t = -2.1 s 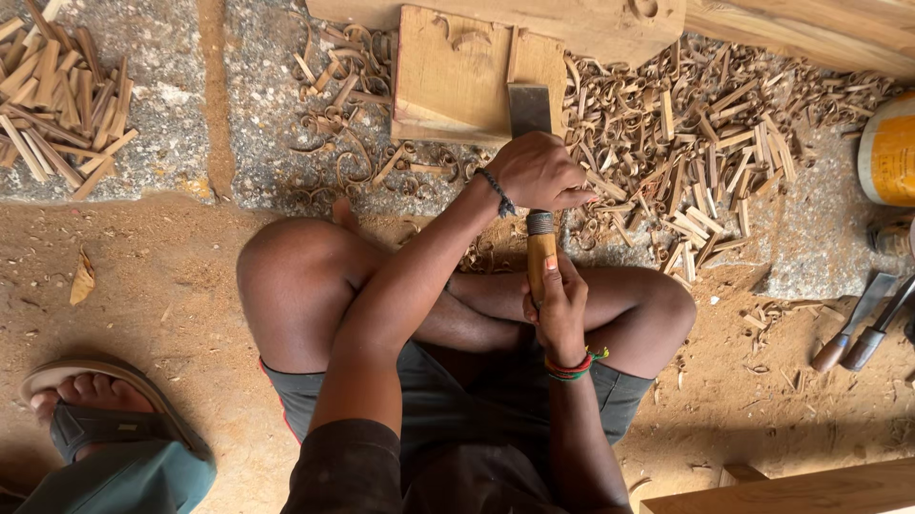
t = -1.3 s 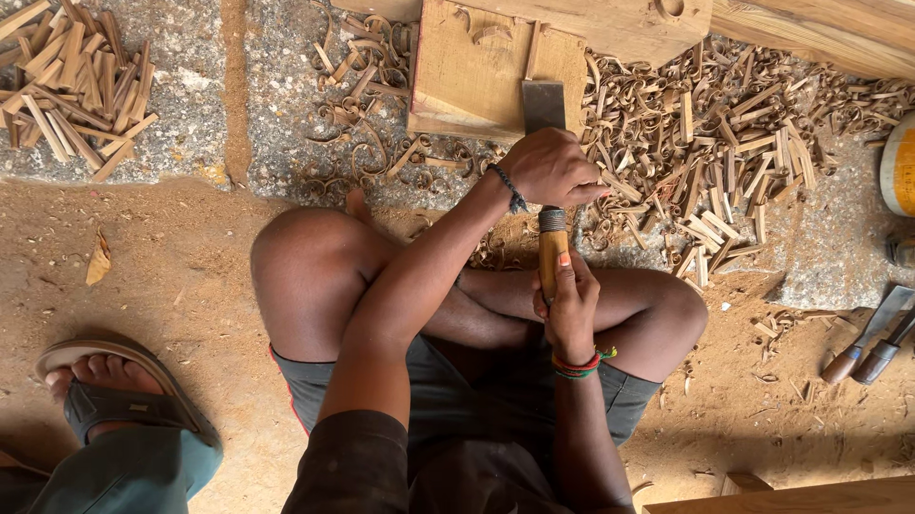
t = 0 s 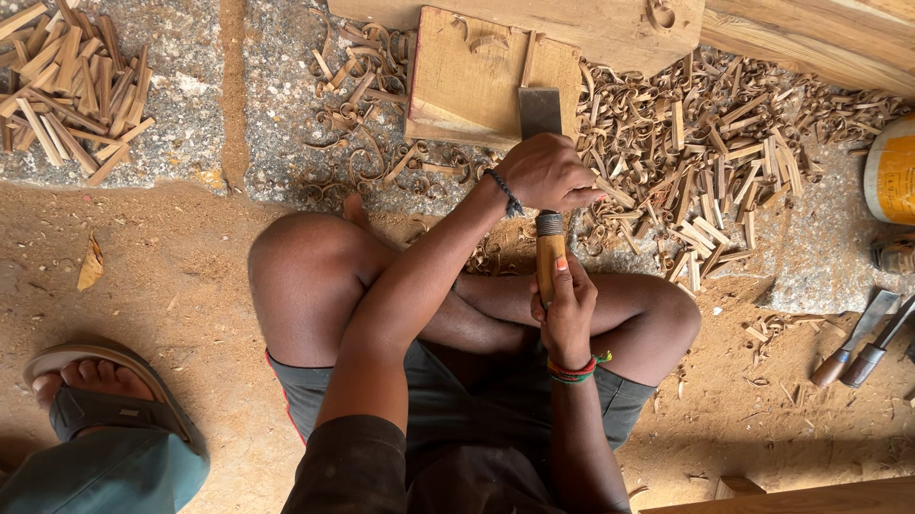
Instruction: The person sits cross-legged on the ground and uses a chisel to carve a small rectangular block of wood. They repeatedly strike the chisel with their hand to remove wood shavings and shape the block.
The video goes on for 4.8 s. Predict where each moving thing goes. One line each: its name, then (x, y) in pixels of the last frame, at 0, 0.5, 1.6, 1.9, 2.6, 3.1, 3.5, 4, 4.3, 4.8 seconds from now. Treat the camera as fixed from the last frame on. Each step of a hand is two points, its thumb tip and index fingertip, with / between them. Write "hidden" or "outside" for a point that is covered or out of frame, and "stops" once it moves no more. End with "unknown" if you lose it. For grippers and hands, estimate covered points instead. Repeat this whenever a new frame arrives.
wide chisel with wooden handle: (548, 201) (547, 202) (543, 172) (571, 175) (564, 212) (556, 206) (553, 203) (545, 193) (541, 185) (539, 166)
left hand: (601, 196)/(567, 194) (604, 193)/(561, 185) (602, 185)/(558, 164) (633, 195)/(596, 179) (621, 209)/(609, 202) (615, 199)/(583, 196) (613, 191)/(576, 190) (604, 188)/(569, 190) (599, 181)/(558, 182) (599, 168)/(560, 168)
right hand: (564, 257)/(542, 247) (561, 255)/(537, 260) (542, 233)/(524, 234) (582, 239)/(552, 242) (584, 269)/(560, 274) (578, 261)/(553, 269) (568, 259)/(549, 270) (555, 253)/(534, 262) (548, 240)/(528, 249) (544, 223)/(525, 233)

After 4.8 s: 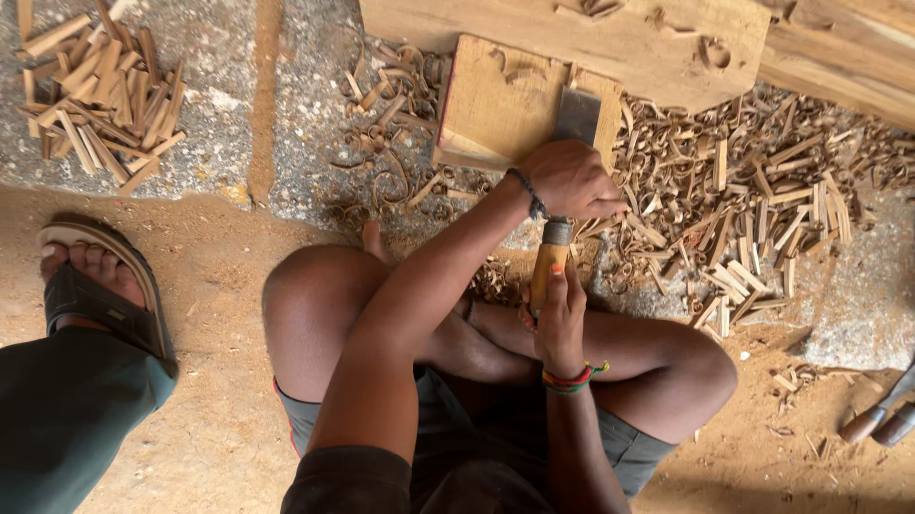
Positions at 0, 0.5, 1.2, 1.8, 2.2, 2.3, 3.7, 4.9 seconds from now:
wide chisel with wooden handle: (560, 204) (570, 193) (606, 261) (599, 250) (614, 244) (610, 243) (560, 250) (629, 224)
small pale wooden stick: (570, 77) (570, 77) (570, 77) (570, 88) (571, 78) (570, 84) (573, 100) hidden
left hand: (623, 210)/(582, 206) (632, 208)/(595, 192) (545, 144)/(540, 106) (559, 125)/(556, 101) (554, 108)/(571, 60) (557, 125)/(572, 61) (613, 242)/(589, 229) (624, 243)/(629, 229)
right hand: (560, 265)/(540, 271) (564, 255)/(544, 261) (600, 319)/(578, 316) (595, 308)/(572, 307) (610, 306)/(584, 305) (606, 306)/(584, 305) (563, 314)/(539, 317) (617, 290)/(590, 292)

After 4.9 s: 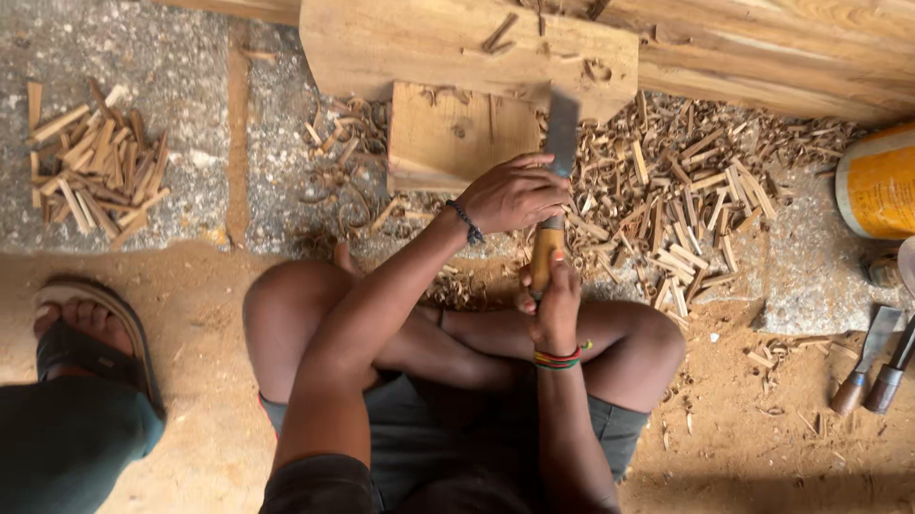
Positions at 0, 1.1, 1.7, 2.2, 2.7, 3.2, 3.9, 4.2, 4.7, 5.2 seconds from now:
wide chisel with wooden handle: (555, 197) (565, 241) (555, 249) (550, 245) (599, 256) (634, 272) (709, 310) (713, 309) (710, 301) (709, 300)
small pale wooden stick: hidden (462, 113) (107, 72) (188, 162) stops
left hand: (557, 215)/(558, 203) (460, 125)/(449, 115) (81, 98)/(58, 79) (358, 129)/(327, 92) (531, 155)/(519, 104) (529, 156)/(517, 103) (631, 148)/(641, 105) (586, 157)/(592, 136) (590, 145)/(604, 144) (597, 173)/(609, 182)
right hand: (561, 252)/(541, 262) (556, 288)/(540, 291) (542, 294)/(528, 295) (530, 296)/(527, 290) (576, 294)/(564, 298) (602, 320)/(593, 313) (675, 346)/(665, 334) (678, 347)/(670, 323) stops

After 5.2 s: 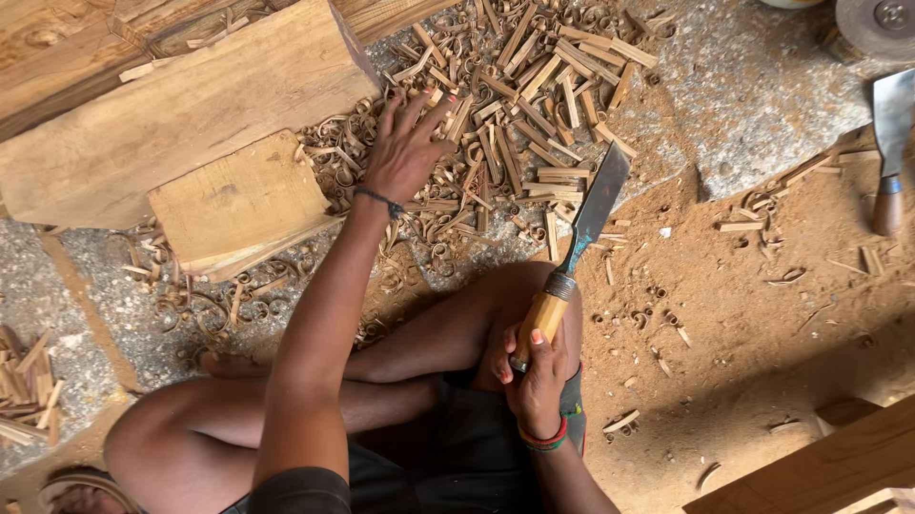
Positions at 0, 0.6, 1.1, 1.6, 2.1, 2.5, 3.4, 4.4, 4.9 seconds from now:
wide chisel with wooden handle: (572, 257) (565, 269) (560, 280) (420, 269) (352, 248) (359, 251) (337, 261) (344, 262) (330, 262)
small brown wooden stick: hidden (379, 184) (264, 205) (258, 177) (257, 170) (254, 166) (192, 179) stops
left hand: (428, 151)/(448, 152) (390, 179)/(387, 163) (282, 211)/(289, 204) (279, 181)/(292, 177) (299, 183)/(282, 152) (295, 180)/(273, 146) (354, 212)/(318, 161) (389, 225)/(372, 236) (362, 216)/(352, 229)
right hand: (540, 329)/(534, 298) (533, 334)/(527, 322) (514, 343)/(517, 326) (415, 343)/(423, 326) (357, 318)/(366, 315) (366, 318)/(375, 314) (353, 314)/(367, 272) (348, 315)/(357, 279) (335, 313)/(349, 276)

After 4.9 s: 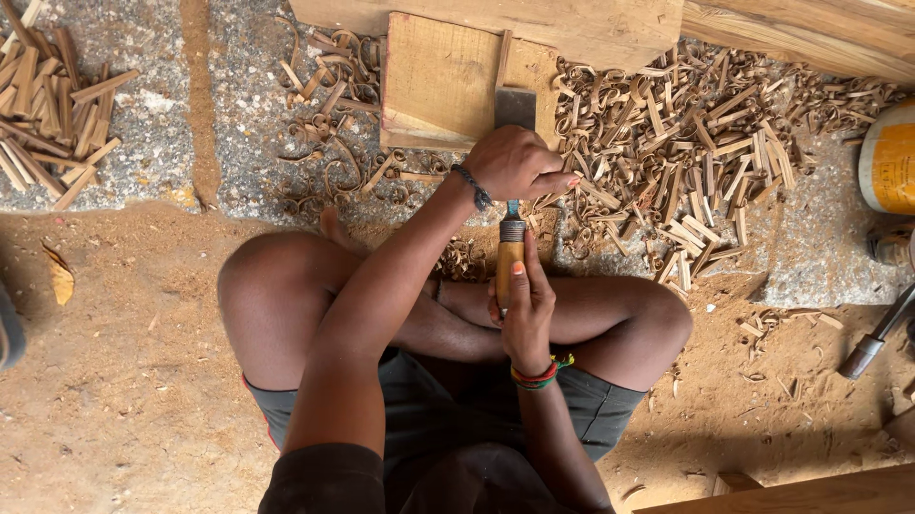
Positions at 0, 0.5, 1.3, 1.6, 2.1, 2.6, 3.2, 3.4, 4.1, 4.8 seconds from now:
wide chisel with wooden handle: (513, 204) (515, 184) (542, 196) (529, 199) (530, 174) (529, 166) (550, 231) (549, 229) (536, 213) (532, 208)
small brown wooden stick: (503, 59) (503, 59) (503, 59) (503, 59) (503, 59) (508, 60) (512, 62) (512, 62) (521, 67) (521, 67)
left hand: (576, 183)/(537, 182) (583, 172)/(545, 171) (607, 202)/(574, 194) (589, 199)/(560, 195) (592, 171)/(565, 169) (584, 170)/(566, 156) (511, 116)/(506, 80) (516, 111)/(510, 82) (598, 224)/(618, 179) (589, 208)/(553, 204)
right hand: (519, 263)/(527, 229) (514, 240)/(524, 209) (558, 257)/(558, 223) (545, 260)/(543, 228) (542, 233)/(544, 201) (553, 226)/(550, 192) (533, 297)/(561, 257) (531, 291)/(560, 254) (548, 272)/(552, 239) (554, 264)/(550, 233)

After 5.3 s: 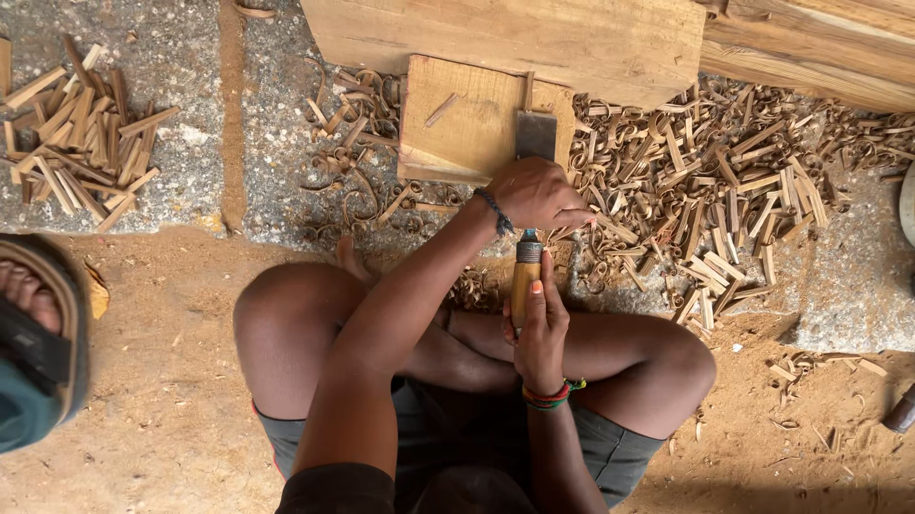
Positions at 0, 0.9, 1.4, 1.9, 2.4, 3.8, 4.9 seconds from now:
wide chisel with wooden handle: (530, 226) (587, 214) (567, 270) (565, 261) (563, 261) (531, 222) (646, 263)
left hand: (591, 223)/(554, 218) (601, 224)/(594, 210) (529, 153)/(525, 113) (532, 146)/(531, 97) (524, 130)/(530, 73) (596, 212)/(559, 212) (527, 160)/(527, 127)
right hand: (537, 282)/(543, 248) (595, 279)/(594, 248) (571, 332)/(577, 298) (571, 326)/(578, 293) (569, 324)/(575, 290) (544, 283)/(545, 251) (629, 329)/(640, 289)

